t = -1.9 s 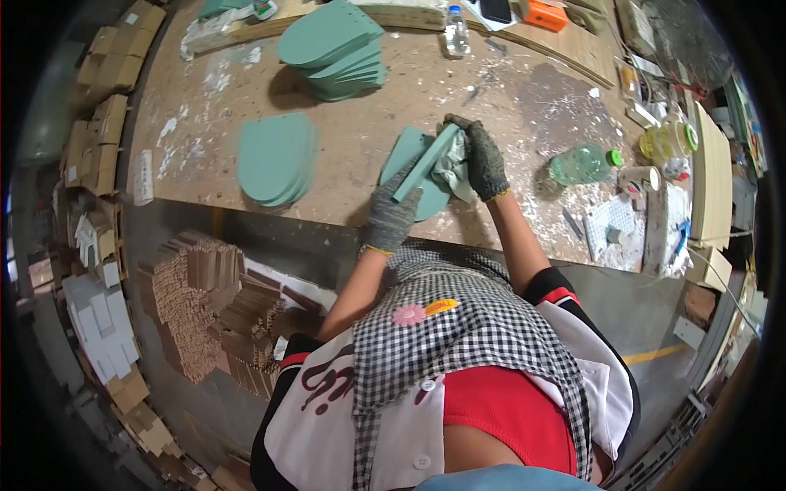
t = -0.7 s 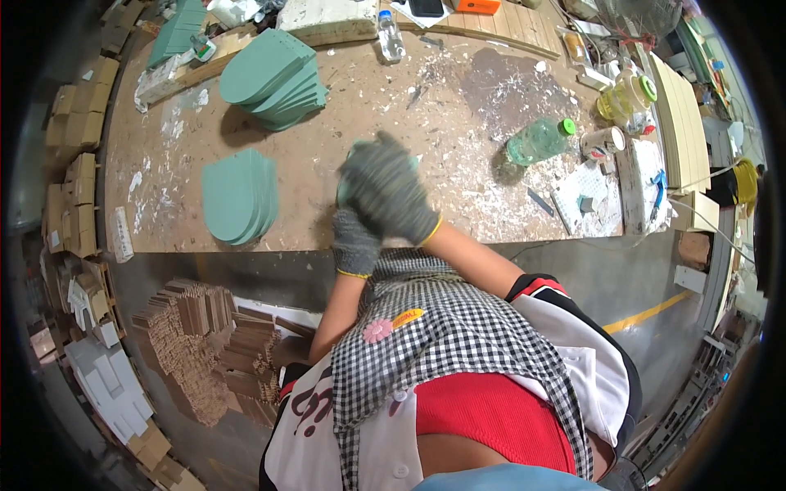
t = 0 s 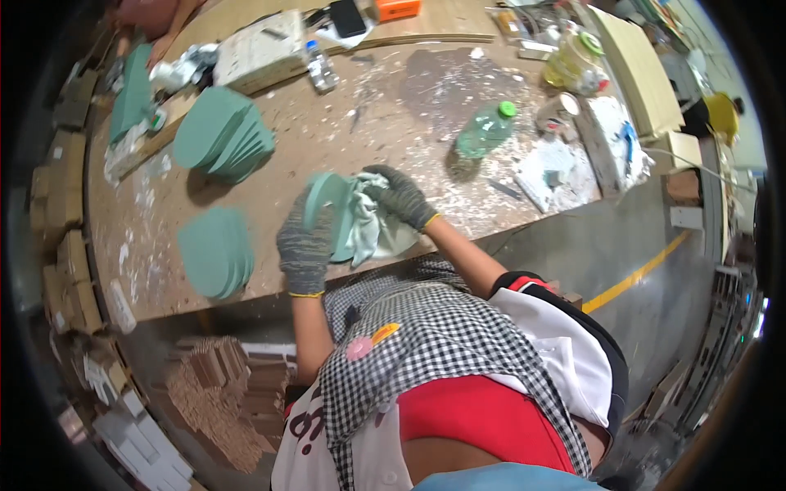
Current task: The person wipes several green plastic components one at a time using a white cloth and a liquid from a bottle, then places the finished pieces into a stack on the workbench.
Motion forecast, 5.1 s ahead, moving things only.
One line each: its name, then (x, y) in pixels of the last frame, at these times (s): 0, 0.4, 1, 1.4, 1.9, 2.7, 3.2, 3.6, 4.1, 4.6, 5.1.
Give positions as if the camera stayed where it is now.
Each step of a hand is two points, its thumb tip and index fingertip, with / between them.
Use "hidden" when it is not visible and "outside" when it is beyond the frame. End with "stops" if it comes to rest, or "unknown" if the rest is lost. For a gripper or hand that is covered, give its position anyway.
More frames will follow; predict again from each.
green U-shaped panel: (328, 206) (326, 202) (316, 214) (324, 224) (322, 222) (323, 211) (352, 223) (346, 221) (337, 209) (320, 221) (321, 218)
white cloth: (372, 221) (485, 101) (469, 133) (490, 133) (489, 162) (337, 215) (367, 235) (365, 233) (359, 219) (338, 191) (375, 211)
clear green bottle with green cap: (484, 131) (484, 131) (484, 131) (468, 139) (449, 160) (455, 148) stops
left hand: (325, 210)/(309, 193) (300, 213)/(288, 200) (299, 240)/(284, 228) (314, 254)/(300, 243) (313, 241)/(299, 227) (333, 223)/(323, 209) (351, 233)/(346, 211) (347, 233)/(338, 211) (336, 220)/(328, 200) (332, 216)/(324, 199) (332, 212)/(326, 196)
right hand: (366, 193)/(368, 168) (514, 99)/(522, 82) (483, 109)/(494, 89) (521, 118)/(532, 105) (501, 131)/(507, 117) (334, 200)/(326, 180) (346, 196)/(334, 185) (345, 193)/(338, 183) (358, 205)/(353, 187) (348, 210)/(341, 187) (316, 192)/(304, 178)

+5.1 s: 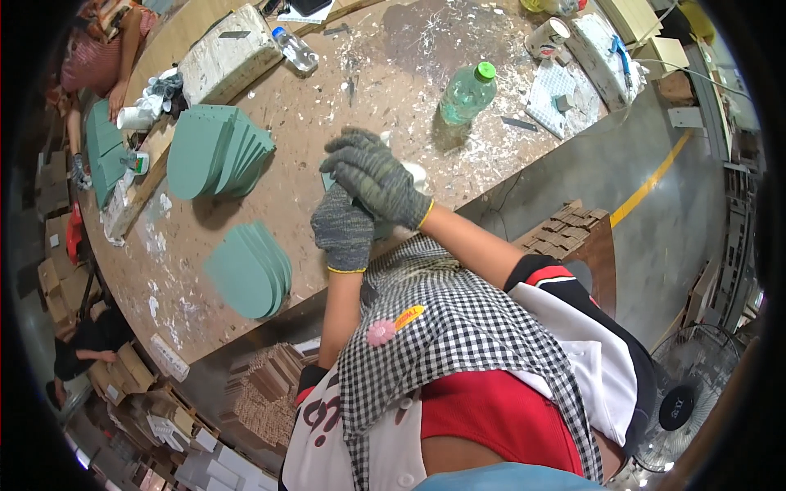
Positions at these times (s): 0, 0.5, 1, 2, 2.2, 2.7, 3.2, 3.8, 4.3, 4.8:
green U-shaped panel: (351, 199) (348, 188) (345, 177) (346, 200) (342, 192) (345, 205) (354, 201) (361, 199) (360, 196) (356, 201)
white cloth: (411, 178) (390, 162) (391, 169) (383, 173) (368, 157) (393, 155) (405, 153) (478, 89) (490, 77) (506, 91)
left hand: (361, 190)/(350, 176) (356, 190)/(340, 175) (335, 199)/(317, 187) (355, 227)/(336, 217) (369, 225)/(349, 210) (356, 229)/(338, 219) (362, 227)/(343, 213) (367, 224)/(349, 207) stops
right hand: (344, 175)/(328, 164) (329, 167)/(321, 154) (396, 117)/(384, 106) (348, 116)/(347, 110) (339, 213)/(327, 200) (405, 104)/(398, 101) (434, 142)/(440, 133) (466, 75)/(474, 63) (488, 58)/(500, 47) (521, 58)/(520, 56)

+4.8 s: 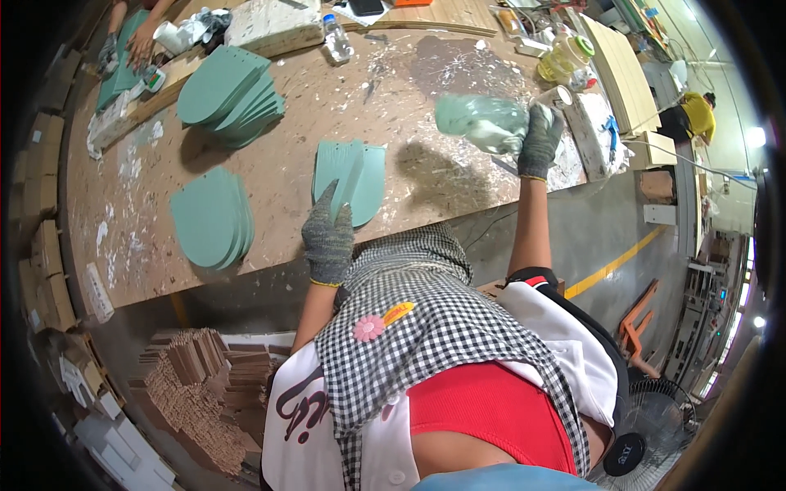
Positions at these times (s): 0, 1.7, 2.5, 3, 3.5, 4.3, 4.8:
green U-shaped panel: (345, 180) (348, 181) (337, 184) (343, 189) (351, 193) (365, 189) (351, 177)
white cloth: (506, 131) (400, 143) (363, 118) (419, 170) (371, 152) (360, 156) (381, 195)
left hand: (346, 206)/(335, 183) (342, 208)/(329, 196) (340, 200)/(332, 187) (329, 218)/(315, 206) (352, 227)/(335, 225) (359, 239)/(332, 213) (340, 225)/(335, 211)
right hand: (529, 106)/(528, 106) (430, 99)/(421, 92) (343, 153)/(334, 140) (411, 115)/(401, 120) (325, 183)/(315, 165) (357, 147)/(349, 127) (358, 246)/(333, 237)

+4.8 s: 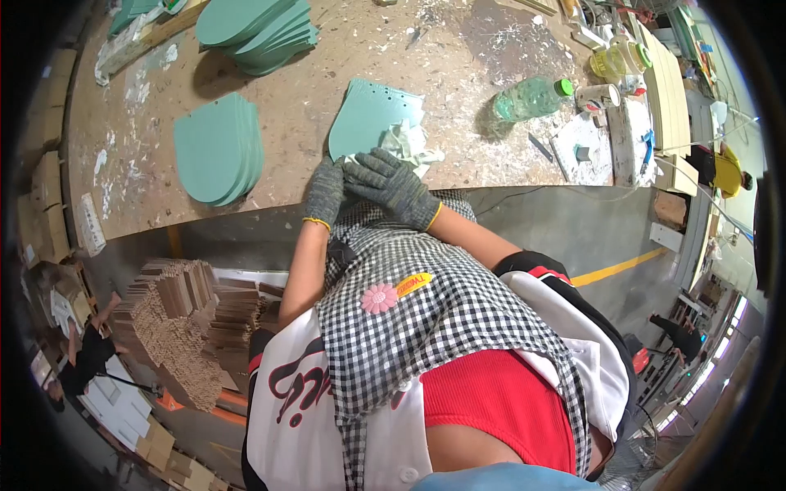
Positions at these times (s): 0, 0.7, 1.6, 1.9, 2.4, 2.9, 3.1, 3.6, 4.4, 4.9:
white cloth: (407, 149) (406, 162) (410, 163) (437, 165) (412, 192) (426, 122) (405, 147) (437, 100) (416, 87) (447, 101)
left hand: (354, 173)/(351, 157) (364, 101)/(362, 83) (374, 99)/(370, 83) (380, 102)/(375, 84) (356, 94)/(353, 77) (357, 94)/(364, 82) (358, 92)/(362, 81) (343, 111)/(335, 90) (347, 144)/(337, 121) (345, 144)/(334, 123)
right hand: (372, 199)/(347, 186) (355, 187)/(338, 168) (362, 187)/(345, 174) (400, 203)/(381, 189) (421, 193)/(411, 177) (431, 72)/(429, 66) (398, 150)/(405, 131) (440, 66)/(440, 63) (351, 93)/(347, 80) (398, 113)/(392, 94)

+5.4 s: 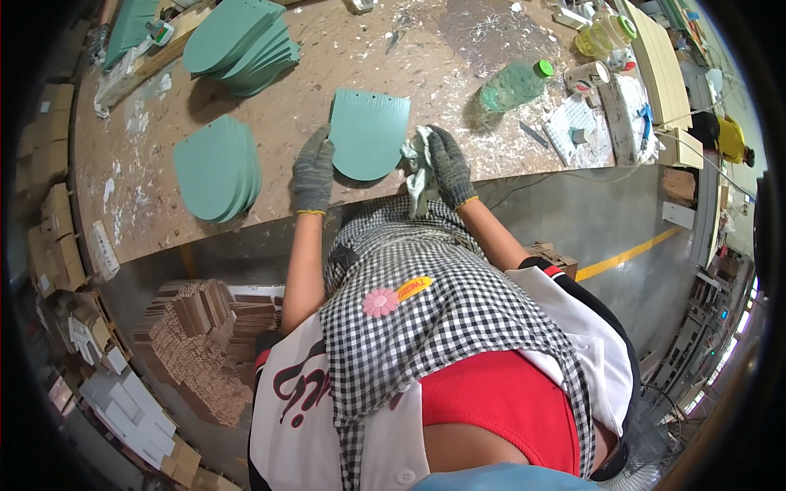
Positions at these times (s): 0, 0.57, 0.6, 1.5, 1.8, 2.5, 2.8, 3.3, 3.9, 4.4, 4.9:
white cloth: (419, 168) (420, 129) (426, 122) (416, 113) (401, 107) (407, 92) (412, 119) (411, 147) (412, 117) (550, 106) (531, 75)
left hand: (327, 147)/(325, 132) (368, 172)/(351, 154) (360, 170)/(348, 156) (340, 163)/(326, 142) (340, 163)/(326, 142) (340, 163)/(325, 141) (354, 122)/(341, 99) (369, 113)/(366, 95) (369, 111)/(366, 96) (363, 104)/(360, 94) (355, 99)/(352, 92)
right hand: (428, 139)/(425, 131) (394, 142)/(412, 90) (404, 130)/(426, 83) (408, 89)/(405, 74) (369, 145)/(364, 117) (359, 113)/(352, 102) (398, 120)/(396, 108) (393, 167)/(390, 150) (391, 121)/(390, 106) (543, 99)/(558, 80) (521, 65)/(544, 50)

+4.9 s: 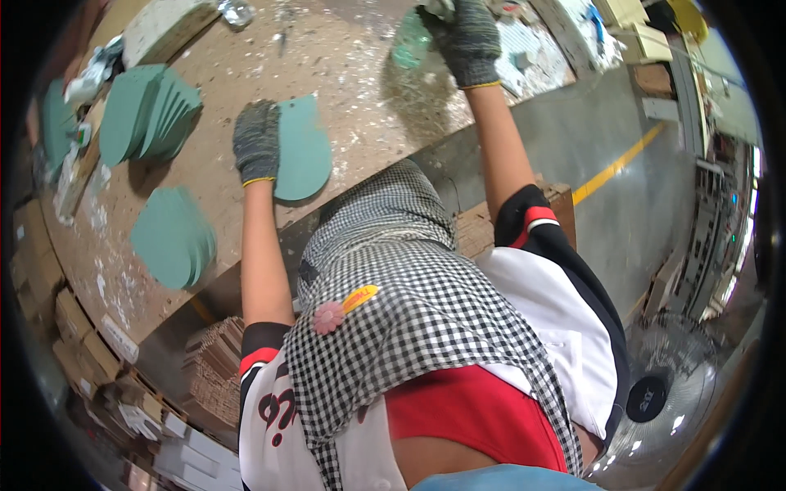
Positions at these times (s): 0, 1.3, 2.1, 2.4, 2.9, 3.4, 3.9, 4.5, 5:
green U-shaped panel: (298, 149) (302, 143) (296, 148) (289, 146) (286, 137) (283, 141) (291, 143) (282, 119) (302, 116)
white cloth: (440, 15) (343, 158) (404, 140) (329, 134) (318, 123) (333, 129) (326, 99) (295, 113) (301, 54)
clear green bottle with green cap: (415, 37) (398, 41) stops
left hand: (273, 112)/(269, 104) (290, 125)/(275, 106) (281, 125)/(267, 105) (284, 187)/(259, 174) (297, 183)/(268, 170) (284, 166)/(256, 154) (278, 177)/(252, 172) (295, 158)/(271, 140) (287, 154)/(268, 140)
right hand: (423, 8)/outside (324, 199)/(290, 192) (408, 151)/(388, 138) (343, 146)/(328, 132) (283, 170)/(257, 156) (330, 180)/(301, 163) (314, 111)/(317, 89) (308, 134)/(298, 99) (306, 56)/(300, 57)

